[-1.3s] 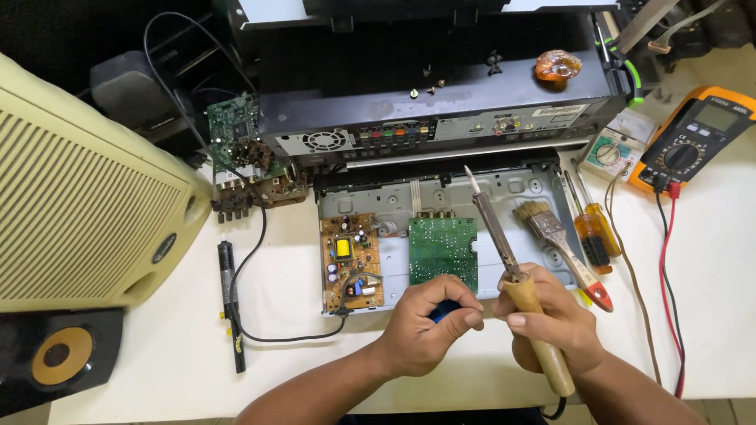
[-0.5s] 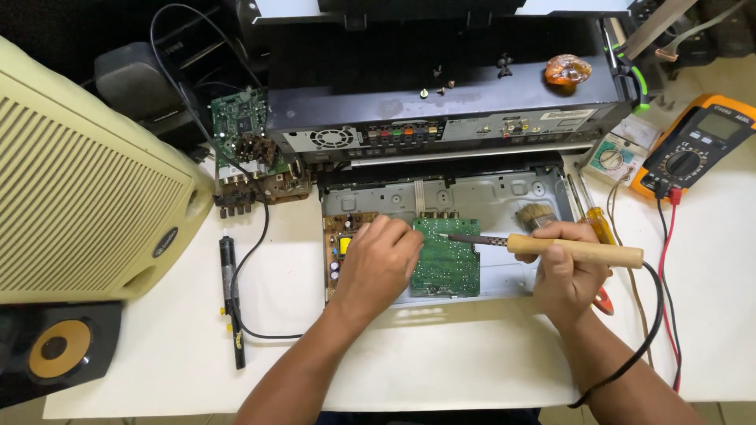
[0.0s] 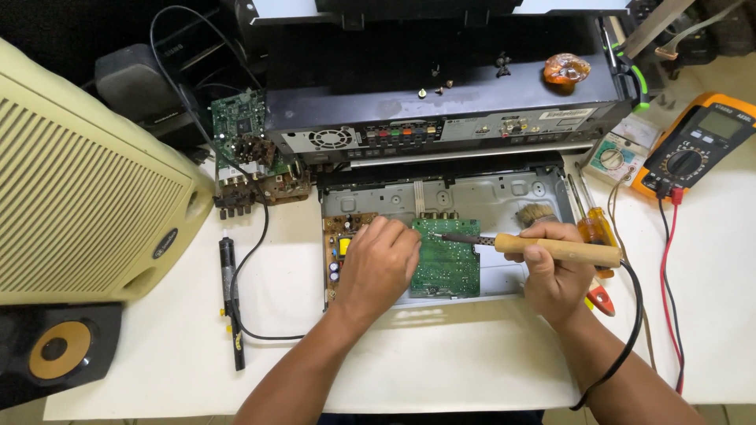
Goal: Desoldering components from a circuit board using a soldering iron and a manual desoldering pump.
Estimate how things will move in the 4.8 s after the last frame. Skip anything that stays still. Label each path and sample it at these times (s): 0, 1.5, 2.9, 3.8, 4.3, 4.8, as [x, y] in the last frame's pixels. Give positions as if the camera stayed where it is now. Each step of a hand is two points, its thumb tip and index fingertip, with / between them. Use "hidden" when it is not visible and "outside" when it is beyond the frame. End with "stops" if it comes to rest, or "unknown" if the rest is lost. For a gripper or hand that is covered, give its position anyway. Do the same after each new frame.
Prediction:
wooden-handled soldering iron: [515, 244] [633, 252] [742, 315] [736, 342] [734, 353] [672, 351]
left hand: [416, 243]/[416, 241] [414, 235]/[411, 233] [412, 241]/[402, 246] [305, 251]/[289, 238] [241, 306]/[205, 285] [207, 357]/[214, 305]
right hand: [532, 246]/[524, 234] [681, 288]/[665, 251] [731, 338]/[731, 325] unknown

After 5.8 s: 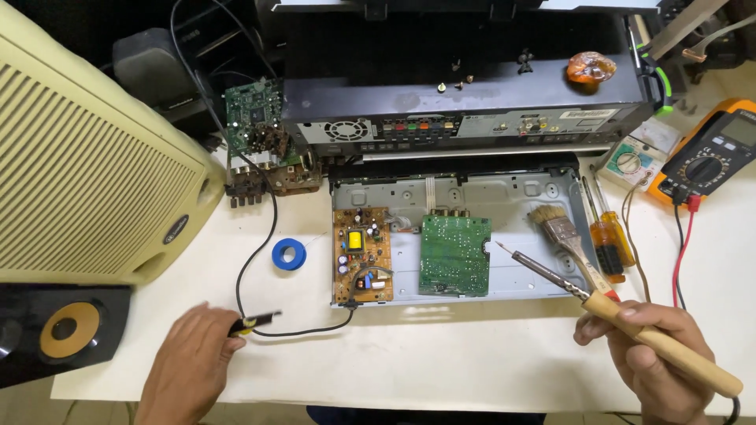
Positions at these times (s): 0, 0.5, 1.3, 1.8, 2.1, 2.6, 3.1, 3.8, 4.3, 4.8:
wooden-handled soldering iron: [605, 308] [598, 306] [564, 273] [536, 247] [530, 246] [530, 246] [531, 246] [546, 246] stops
black and yellow desoldering pump: [234, 327] [279, 282] [324, 234] [370, 218] [377, 221] [382, 219] [383, 219] [388, 222] [416, 231] [436, 227]
left hand: [242, 337]/[239, 321] [286, 308]/[281, 272] [325, 250]/[346, 224] [382, 228]/[387, 211] [387, 232]/[391, 214] [395, 231]/[396, 212] [395, 231]/[398, 210] [400, 236]/[405, 213] [429, 247]/[431, 233] [448, 246]/[437, 230]
right hand: [642, 355]/[625, 316] [636, 351]/[620, 316] [605, 283]/[576, 261] [564, 249]/[552, 240] [557, 250]/[546, 239] [556, 251]/[546, 240] [556, 249]/[545, 239] [574, 252]/[564, 241] stops

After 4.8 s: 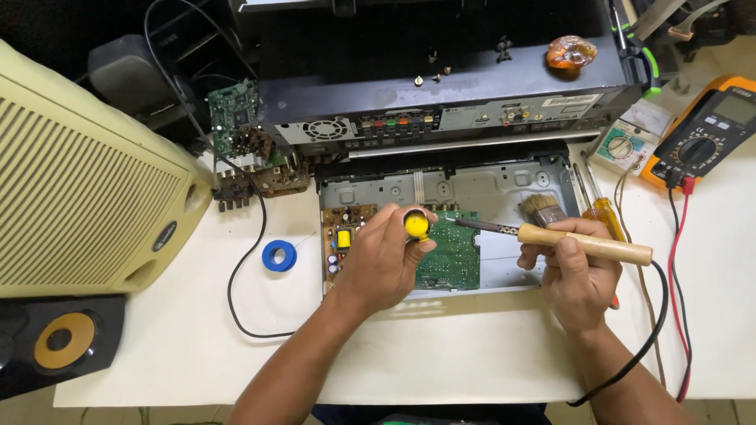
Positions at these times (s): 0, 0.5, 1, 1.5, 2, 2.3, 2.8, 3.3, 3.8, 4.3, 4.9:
wooden-handled soldering iron: [537, 235] [535, 237] [535, 238] [536, 238] [536, 237] [536, 237] [536, 237] [537, 237] [536, 238] [522, 240] [522, 239]
black and yellow desoldering pump: [417, 224] [298, 222] [308, 230] [328, 233] [330, 232] [329, 232] [332, 235] [331, 232] [327, 228] [333, 211] [331, 208]
left hand: [430, 243]/[422, 226] [231, 220]/[313, 229] [287, 205]/[240, 149] [330, 221]/[269, 157] [356, 223]/[316, 168] [354, 223]/[318, 186] [363, 225]/[317, 152] [359, 233]/[322, 226] [344, 238]/[285, 168] [331, 219]/[334, 162] [319, 213]/[340, 193]
right hand: [566, 239]/[555, 230] [563, 241]/[551, 231] [564, 242]/[552, 232] [567, 241]/[554, 232] [566, 242]/[553, 231] [565, 241]/[552, 232] [566, 241]/[553, 231] [567, 241]/[554, 230] [567, 242]/[554, 232] [551, 242]/[537, 231] [549, 241]/[533, 228]

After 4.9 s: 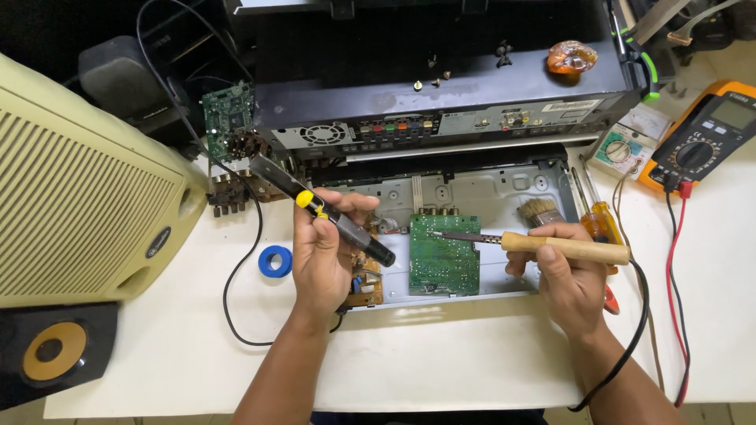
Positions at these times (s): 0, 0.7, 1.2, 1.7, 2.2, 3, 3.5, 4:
wooden-handled soldering iron: [521, 243] [521, 242] [520, 242] [520, 242] [523, 242] [522, 244] [535, 239] [538, 238]
black and yellow desoldering pump: [328, 214] [340, 213] [344, 213] [359, 219] [359, 219] [361, 219] [371, 222] [408, 240]
left hand: [316, 219]/[338, 198] [337, 218]/[345, 201] [342, 221]/[352, 203] [362, 227]/[369, 210] [364, 228]/[371, 211] [365, 227]/[372, 210] [384, 232]/[387, 214] [430, 252]/[429, 225]
right hand: [548, 246]/[532, 232] [546, 244]/[534, 233] [545, 245]/[532, 233] [545, 245]/[533, 233] [547, 246]/[535, 233] [546, 247]/[535, 234] [567, 244]/[551, 230] [570, 243]/[556, 230]

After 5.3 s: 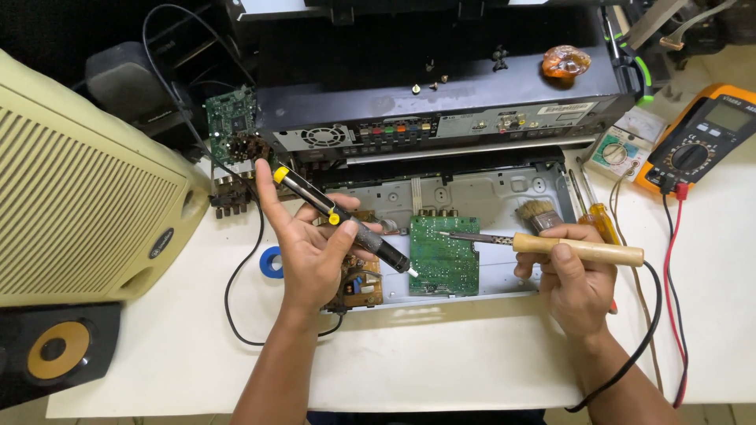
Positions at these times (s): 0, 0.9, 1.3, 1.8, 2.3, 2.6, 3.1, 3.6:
black and yellow desoldering pump: [346, 221] [345, 222] [341, 216] [354, 214] [362, 219] [366, 220] [370, 223] [370, 225]
left hand: [352, 223]/[262, 167] [349, 220]/[328, 201] [340, 216]/[266, 172] [347, 214]/[352, 182] [343, 215]/[363, 189] [352, 217]/[370, 191] [360, 223]/[370, 193] [370, 230]/[372, 194]

